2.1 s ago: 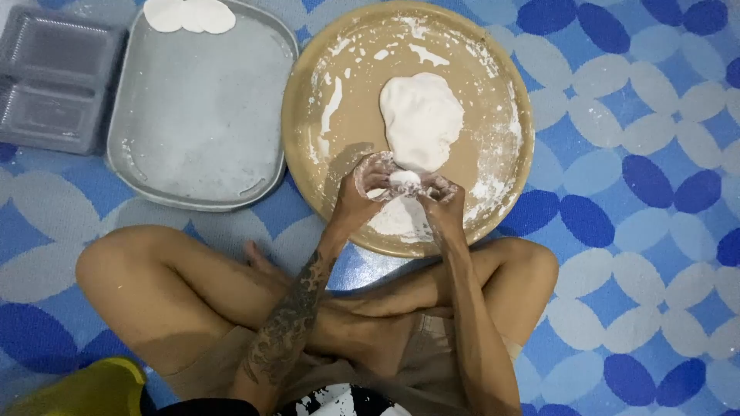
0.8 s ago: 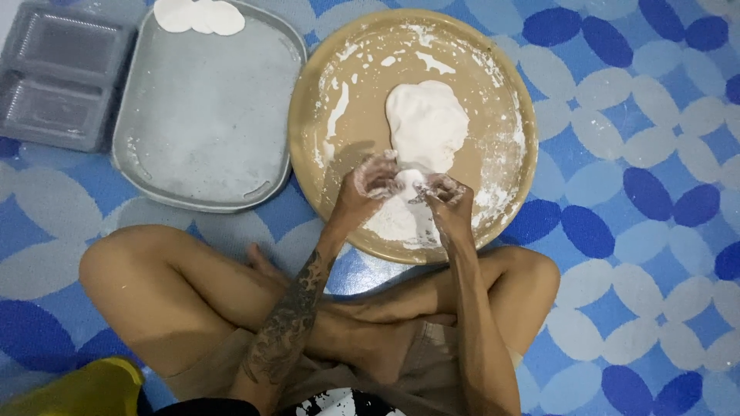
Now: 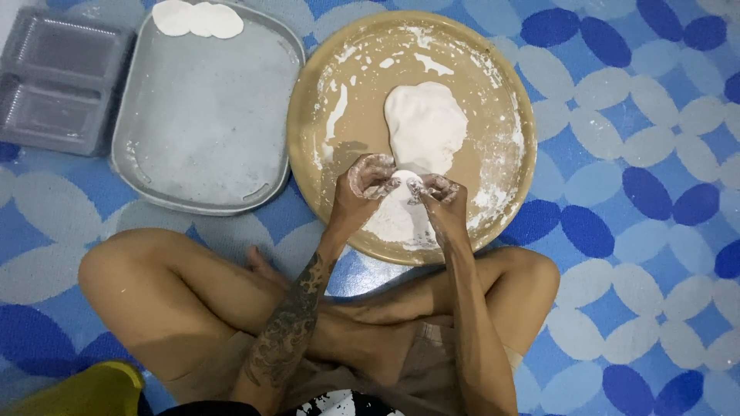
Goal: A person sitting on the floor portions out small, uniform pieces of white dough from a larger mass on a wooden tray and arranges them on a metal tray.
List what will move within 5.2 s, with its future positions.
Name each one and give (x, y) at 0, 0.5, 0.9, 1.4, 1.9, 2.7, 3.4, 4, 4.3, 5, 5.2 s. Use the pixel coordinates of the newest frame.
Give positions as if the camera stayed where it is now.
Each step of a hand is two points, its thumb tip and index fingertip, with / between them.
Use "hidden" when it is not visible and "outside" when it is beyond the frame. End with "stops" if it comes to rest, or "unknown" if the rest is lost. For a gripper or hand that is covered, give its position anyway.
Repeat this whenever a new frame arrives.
flat white dough disc: (406, 183) (407, 181) (409, 179) (412, 178) (408, 177) (409, 178) (408, 177) (396, 176) (363, 146) (244, 27) (244, 27)
left hand: (397, 185)/(388, 161) (399, 189)/(382, 157) (398, 183)/(382, 155) (397, 186)/(386, 159) (393, 183)/(384, 160) (393, 186)/(384, 158) (392, 181)/(382, 155) (377, 178)/(371, 151) (347, 162)/(344, 129) (232, 30)/(226, 30) (220, 14)/outside
right hand: (413, 190)/(416, 184) (414, 191)/(417, 184) (413, 189)/(415, 177) (418, 190)/(420, 182) (415, 194)/(414, 180) (413, 190)/(417, 181) (412, 193)/(415, 170) (407, 182)/(411, 170) (373, 155)/(372, 142) (261, 30)/(259, 24) (264, 12)/(260, 0)

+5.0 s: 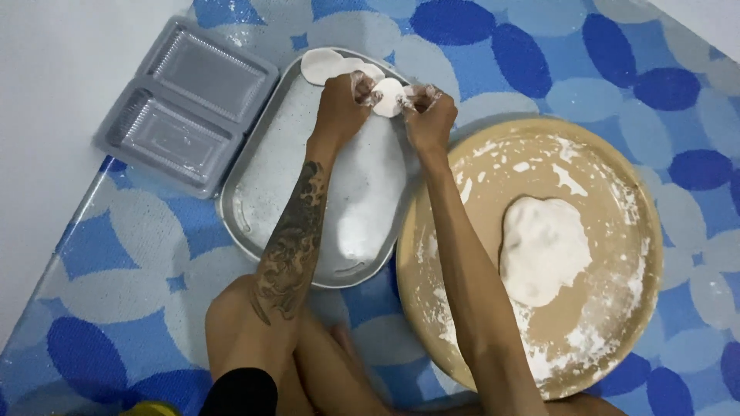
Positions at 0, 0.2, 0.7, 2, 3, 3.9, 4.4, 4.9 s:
small white dough ball: hidden hidden hidden hidden (592, 260) (593, 289) (566, 292) (562, 287)
left hand: (376, 98)/(370, 97) (369, 80)/(364, 54) (425, 137)/(425, 119) (538, 268)/(561, 239) (538, 266)/(560, 239) (539, 275)/(560, 247) (473, 298)/(485, 274) (478, 294)/(479, 256)
right hand: (405, 104)/(406, 99) (418, 91)/(419, 81) (473, 156)/(474, 150) (575, 265)/(585, 263) (582, 261)/(592, 262) (621, 286)/(618, 288) (571, 300)/(568, 298) (560, 302)/(579, 298)

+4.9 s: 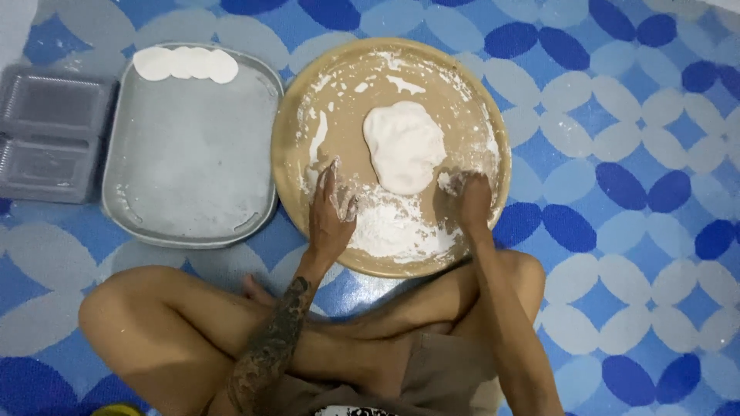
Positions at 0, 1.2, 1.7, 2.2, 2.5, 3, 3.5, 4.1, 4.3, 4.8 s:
small white dough ball: (446, 181) hidden (443, 197) (445, 200) (439, 193) (442, 190) (434, 193) (441, 199) (439, 196) (433, 188)
right hand: (451, 195)/(462, 184) (444, 206)/(438, 206) (444, 205)/(449, 192) (440, 204)/(448, 198) (446, 187)/(445, 185) (438, 198)/(442, 190) (447, 195)/(445, 199) (439, 205)/(446, 200) (442, 201)/(441, 198) (444, 191)/(440, 190)

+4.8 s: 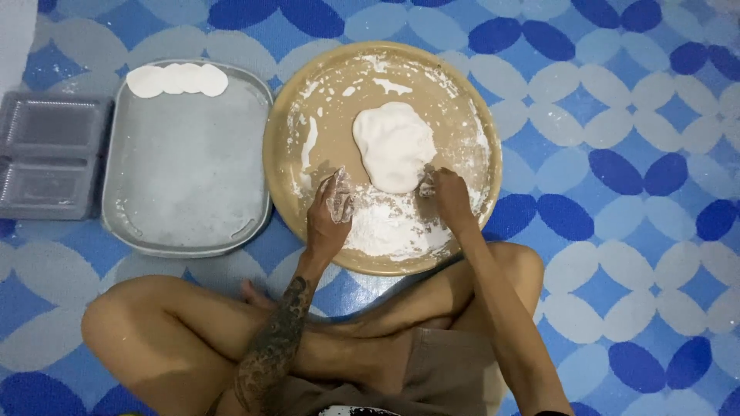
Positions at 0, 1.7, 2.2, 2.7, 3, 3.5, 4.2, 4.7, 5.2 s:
small white dough ball: (427, 184) (440, 192) (437, 190) (440, 191) (434, 183) (438, 195) (436, 196) (445, 195) (435, 194)
right hand: (438, 185)/(434, 185) (435, 202)/(442, 189) (433, 199)/(441, 182) (442, 195)/(447, 193) (441, 188)/(445, 187) (430, 200)/(443, 190) (442, 195)/(440, 194) (435, 209)/(450, 200) (435, 205)/(441, 194)

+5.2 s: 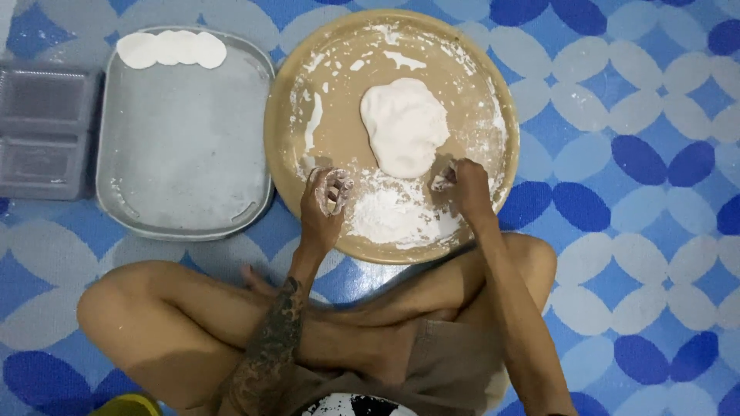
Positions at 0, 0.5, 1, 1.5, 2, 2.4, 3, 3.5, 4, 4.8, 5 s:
right hand: (441, 191)/(448, 180) (444, 176)/(449, 178) (446, 191)/(446, 186) (443, 190)/(447, 185) (450, 182)/(447, 183) (440, 179)/(446, 176) (430, 195)/(443, 183) (440, 190)/(442, 179) (441, 176)/(451, 177) (444, 185)/(447, 173) (439, 184)/(444, 178)

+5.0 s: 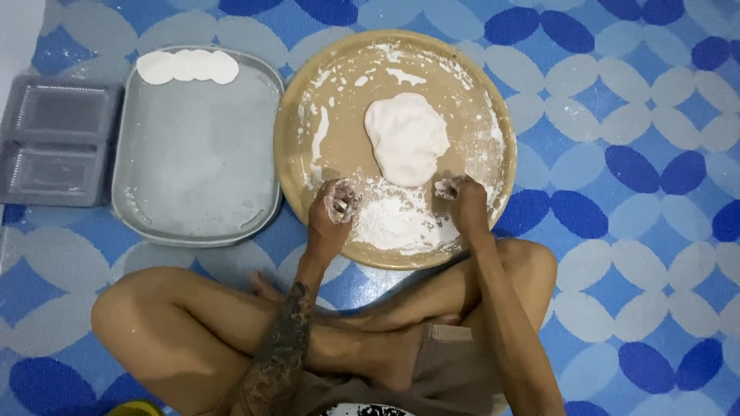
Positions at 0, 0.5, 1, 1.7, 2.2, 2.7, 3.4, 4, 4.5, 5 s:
right hand: (440, 194)/(445, 187) (434, 195)/(444, 189) (435, 205)/(442, 197) (429, 204)/(439, 193) (441, 206)/(437, 198) (437, 191)/(444, 192) (438, 198)/(447, 193) (435, 205)/(444, 190) (435, 197)/(439, 189) (431, 210)/(443, 196)

